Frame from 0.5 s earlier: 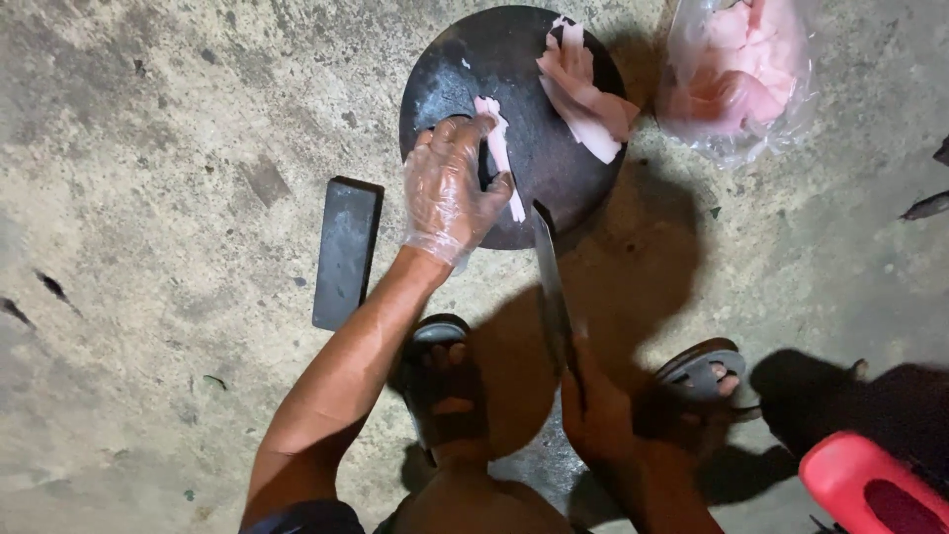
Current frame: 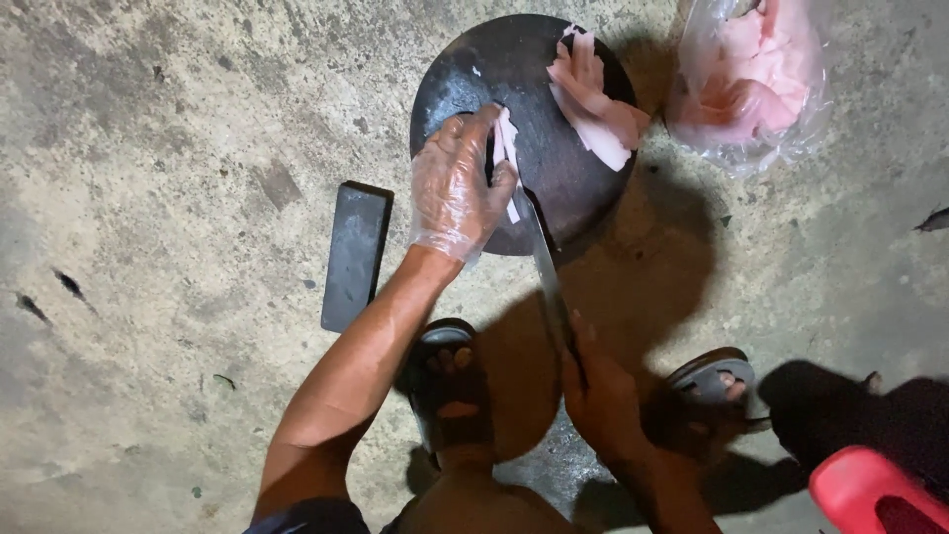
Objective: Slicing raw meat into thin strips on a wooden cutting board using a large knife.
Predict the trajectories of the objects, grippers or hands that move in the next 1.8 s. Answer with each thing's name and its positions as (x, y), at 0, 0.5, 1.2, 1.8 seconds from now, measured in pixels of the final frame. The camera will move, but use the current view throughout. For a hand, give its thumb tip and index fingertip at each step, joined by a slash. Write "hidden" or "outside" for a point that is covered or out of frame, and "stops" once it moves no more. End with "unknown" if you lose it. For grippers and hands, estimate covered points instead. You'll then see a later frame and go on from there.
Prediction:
large knife: (547, 279) (547, 274) (537, 226) (539, 216)
narrow piece of raw meat: (507, 153) (499, 149) (486, 137) (475, 136)
left hand: (500, 158)/(493, 107) (473, 118)/(480, 92) (489, 137)/(478, 106) (470, 147)/(471, 112)
right hand: (566, 360)/(574, 317) (565, 352)/(576, 307) (551, 307)/(561, 263) (554, 302)/(565, 254)

